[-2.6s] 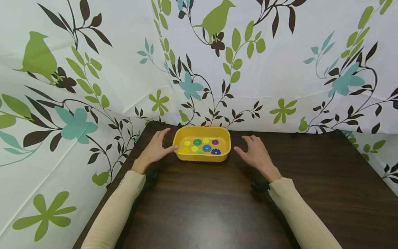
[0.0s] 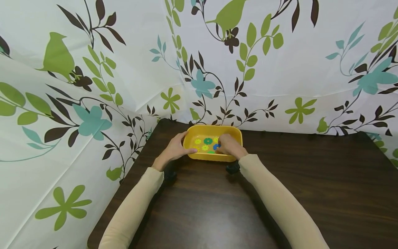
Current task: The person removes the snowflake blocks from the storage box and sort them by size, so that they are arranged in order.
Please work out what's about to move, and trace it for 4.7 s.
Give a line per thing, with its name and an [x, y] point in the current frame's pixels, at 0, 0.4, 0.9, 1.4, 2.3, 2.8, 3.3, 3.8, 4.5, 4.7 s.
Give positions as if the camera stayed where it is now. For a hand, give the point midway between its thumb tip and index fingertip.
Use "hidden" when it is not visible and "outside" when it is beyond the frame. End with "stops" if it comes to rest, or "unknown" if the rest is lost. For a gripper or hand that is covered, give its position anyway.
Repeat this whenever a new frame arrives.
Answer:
light blue snowflake block: [216, 147] [215, 147] [216, 144] [221, 141] [243, 142] [248, 144] [249, 147] stops
right hand: [218, 151] [217, 150] [216, 149] [219, 143] [242, 144] [248, 146] [249, 149] stops

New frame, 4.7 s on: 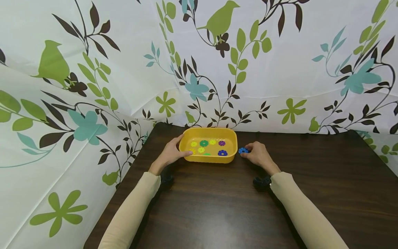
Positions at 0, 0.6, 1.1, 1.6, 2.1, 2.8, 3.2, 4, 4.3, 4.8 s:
right hand: [243, 152] [243, 143] [226, 144] [221, 154] [221, 152] [222, 152] [219, 153] stops

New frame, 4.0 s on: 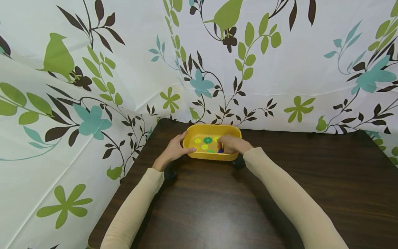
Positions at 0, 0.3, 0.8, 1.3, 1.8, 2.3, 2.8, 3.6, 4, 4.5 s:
dark blue snowflake block: [221, 151] [221, 151] [221, 151] [223, 151] [222, 150] [222, 147] [225, 143] [246, 143] [256, 146] [260, 150]
right hand: [221, 153] [221, 153] [222, 153] [222, 154] [221, 153] [219, 150] [223, 145] [244, 145] [255, 148] [259, 151]

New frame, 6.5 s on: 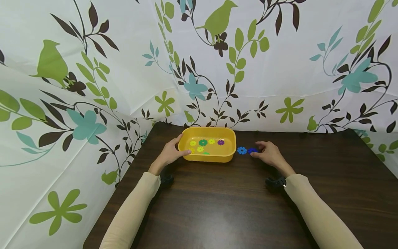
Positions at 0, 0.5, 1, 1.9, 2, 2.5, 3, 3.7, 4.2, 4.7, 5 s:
right hand: [254, 149] [249, 143] [231, 138] [212, 140] [211, 139] [205, 141] [202, 140] [200, 143] stops

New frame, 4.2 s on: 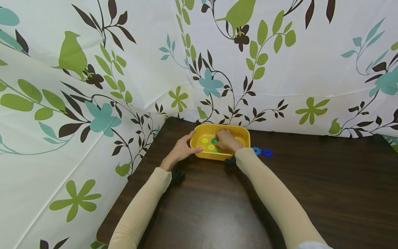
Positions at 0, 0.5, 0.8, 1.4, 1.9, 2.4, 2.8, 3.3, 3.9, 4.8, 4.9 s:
dark green snowflake block: [215, 140] [215, 140] [217, 141] [220, 139] [224, 137] [230, 138] [237, 140] [248, 143] [260, 144] [277, 151] [278, 151]
right hand: [214, 143] [214, 141] [215, 143] [218, 144] [220, 141] [227, 139] [234, 141] [245, 144] [258, 146] [276, 152] [277, 152]

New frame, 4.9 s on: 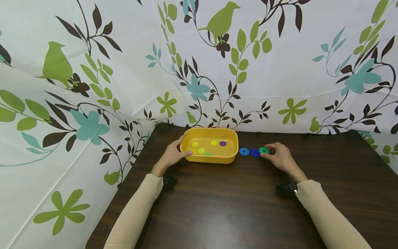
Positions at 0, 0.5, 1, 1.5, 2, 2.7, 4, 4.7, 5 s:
right hand: [264, 152] [265, 153] [266, 153] [266, 152] [262, 147] [231, 145] [194, 149] [190, 153] [190, 153]

